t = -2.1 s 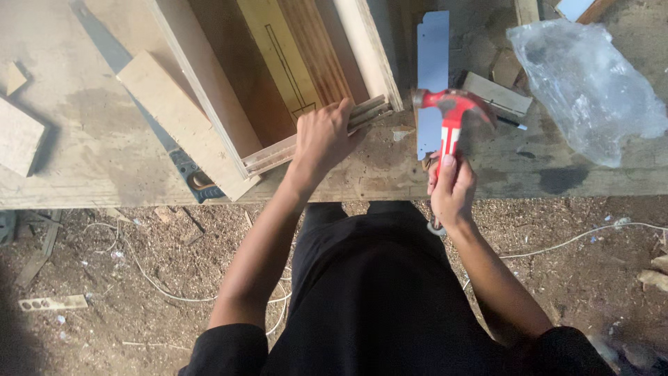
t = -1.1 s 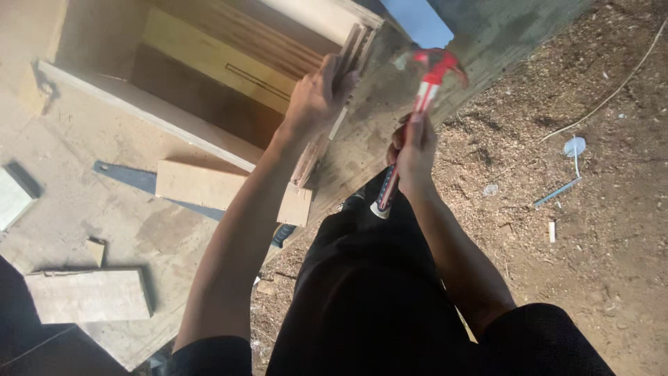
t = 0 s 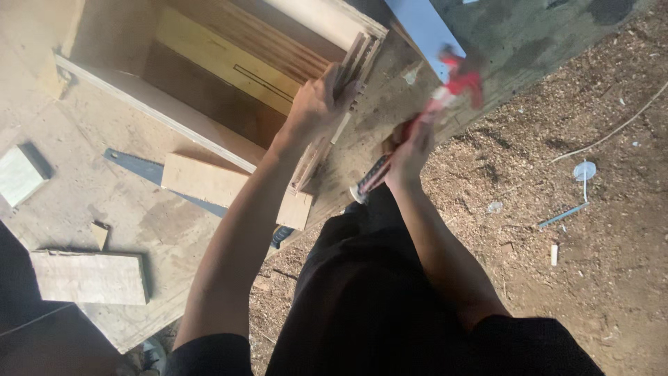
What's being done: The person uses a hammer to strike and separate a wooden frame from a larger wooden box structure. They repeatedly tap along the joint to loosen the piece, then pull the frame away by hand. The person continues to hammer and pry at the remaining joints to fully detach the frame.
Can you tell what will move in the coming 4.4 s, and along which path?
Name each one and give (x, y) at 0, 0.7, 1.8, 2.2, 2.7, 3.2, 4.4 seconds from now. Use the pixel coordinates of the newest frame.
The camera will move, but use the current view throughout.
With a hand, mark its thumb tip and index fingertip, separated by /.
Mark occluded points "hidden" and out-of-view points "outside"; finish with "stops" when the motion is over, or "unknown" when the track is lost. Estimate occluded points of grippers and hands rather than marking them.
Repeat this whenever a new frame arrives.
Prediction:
red claw hammer: (430, 113) (432, 111) (391, 98) (398, 104) (408, 96) (352, 121) (343, 133)
left hand: (354, 86)/(345, 74) (354, 81)/(344, 78) (352, 70)/(339, 60) (358, 73)/(346, 63) (244, 103)/(227, 85) (304, 158)/(276, 144) (317, 151)/(262, 152)
right hand: (418, 118)/(401, 125) (424, 110)/(408, 119) (383, 115)/(390, 104) (387, 109)/(379, 116) (404, 109)/(394, 120) (358, 136)/(363, 137) (359, 141)/(368, 137)

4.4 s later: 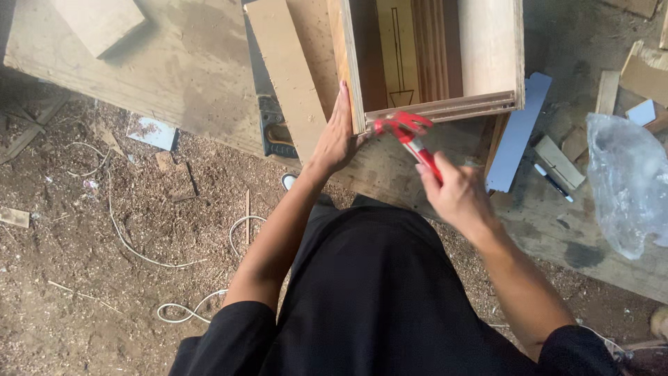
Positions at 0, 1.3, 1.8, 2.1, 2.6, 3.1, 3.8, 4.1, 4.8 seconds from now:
red claw hammer: (417, 149) (411, 152) (418, 146) (445, 146) (436, 152) (430, 155) (432, 151) (423, 146) (433, 150)
left hand: (369, 134)/(341, 86) (370, 132)/(346, 84) (364, 133)/(345, 82) (381, 135)/(363, 89) (379, 134)/(375, 104) (378, 132)/(371, 108) (377, 136)/(368, 81) stops
right hand: (422, 167)/(428, 171) (418, 167)/(425, 165) (420, 161)/(426, 157) (438, 157)/(448, 150) (433, 168)/(442, 158) (425, 166)/(435, 166) (429, 167)/(437, 161) (424, 164)/(432, 165) (430, 163)/(435, 157)

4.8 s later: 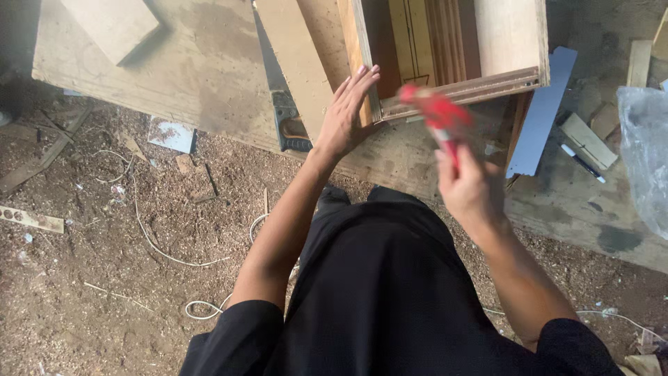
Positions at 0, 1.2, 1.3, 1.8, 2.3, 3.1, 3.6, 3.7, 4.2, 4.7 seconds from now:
red claw hammer: (445, 139) (458, 138) (469, 139) (459, 146) (438, 147) (453, 141) (453, 143) (432, 142) (424, 139) (424, 138)
right hand: (442, 152)/(447, 147) (452, 154)/(461, 150) (457, 152)/(463, 149) (449, 154)/(454, 147) (432, 152)/(438, 156) (443, 155)/(448, 150) (444, 157)/(447, 159) (431, 154)/(437, 150) (424, 155)/(431, 153) (423, 153)/(429, 156)

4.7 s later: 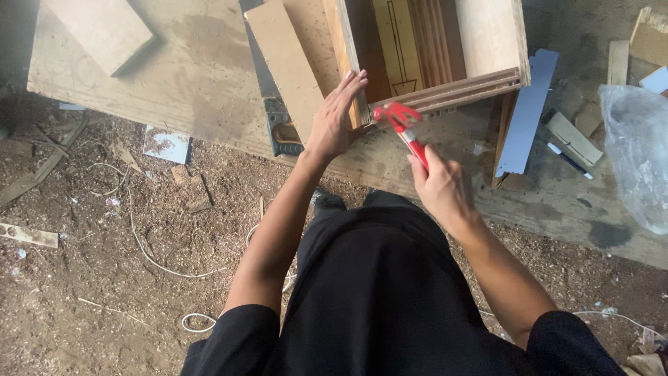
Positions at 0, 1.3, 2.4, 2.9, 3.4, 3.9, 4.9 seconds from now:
red claw hammer: (412, 143) (410, 146) (420, 143) (439, 140) (416, 148) (407, 151) (396, 159)
left hand: (371, 132)/(366, 81) (372, 130)/(364, 80) (373, 130)/(372, 100) (374, 128)/(372, 97) (370, 129)/(370, 99) (372, 131)/(375, 95) (361, 133)/(367, 78)
right hand: (412, 158)/(419, 161) (410, 159)/(418, 162) (423, 155)/(425, 159) (441, 155)/(444, 157) (415, 164)/(421, 159) (402, 163)/(410, 154) (388, 169)/(391, 170)

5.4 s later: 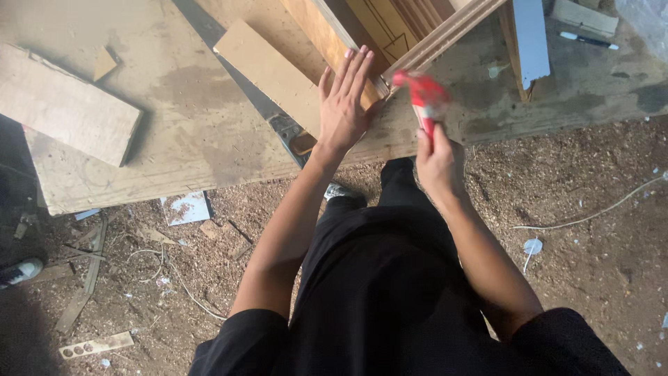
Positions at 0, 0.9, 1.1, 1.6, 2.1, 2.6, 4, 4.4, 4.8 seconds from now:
red claw hammer: (426, 119) (462, 116) (493, 97) (469, 78) (464, 109) (458, 87) (462, 81) stops
thin wooden strip: hidden hidden hidden hidden hidden (444, 47) (455, 47) (459, 45) (469, 40)
left hand: (382, 108)/(369, 53) (398, 93)/(398, 72) (399, 82)/(400, 64) (378, 93)/(378, 83) (389, 92)/(385, 83) (420, 74)/(433, 79) (427, 62)/(442, 62) (426, 58)/(432, 59) (459, 53)/(449, 61)
right hand: (421, 134)/(426, 132) (462, 125)/(455, 133) (488, 106)/(489, 118) (472, 93)/(482, 99) (474, 107)/(474, 107) (451, 85)/(459, 90) (455, 30)/(453, 55) (462, 30)/(448, 50) (470, 26)/(465, 53)

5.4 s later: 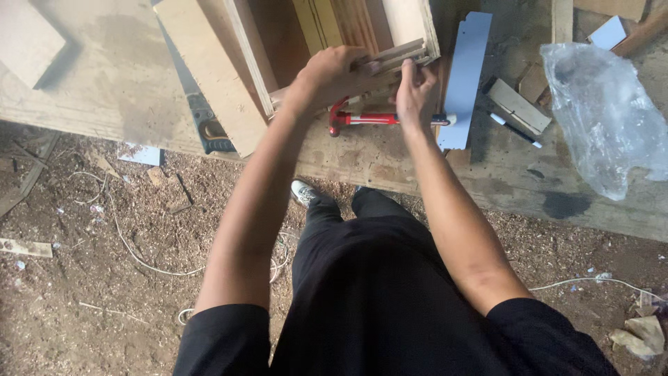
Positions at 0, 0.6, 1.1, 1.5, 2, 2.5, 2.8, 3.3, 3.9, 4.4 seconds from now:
thin wooden strip: (360, 86) (341, 75) (341, 74) (335, 73) (346, 77) (351, 74) (351, 75) (348, 74) (349, 76) (352, 81)
left hand: (378, 75)/(370, 59) (334, 65)/(324, 72) (331, 63)/(323, 70) (332, 58)/(321, 68) (331, 56)/(322, 67) (329, 61)/(320, 66) (330, 61)/(317, 69) (331, 60)/(317, 65) (322, 60)/(321, 61) (320, 59)/(320, 62)
right hand: (411, 62)/(421, 68) (282, 97)/(287, 119) (294, 101)/(291, 119) (297, 111)/(296, 126) (328, 79)/(325, 95) (333, 77)/(332, 94) (336, 77)/(335, 95) (349, 73)/(341, 89) (348, 74)/(337, 84) (353, 86)/(352, 95)

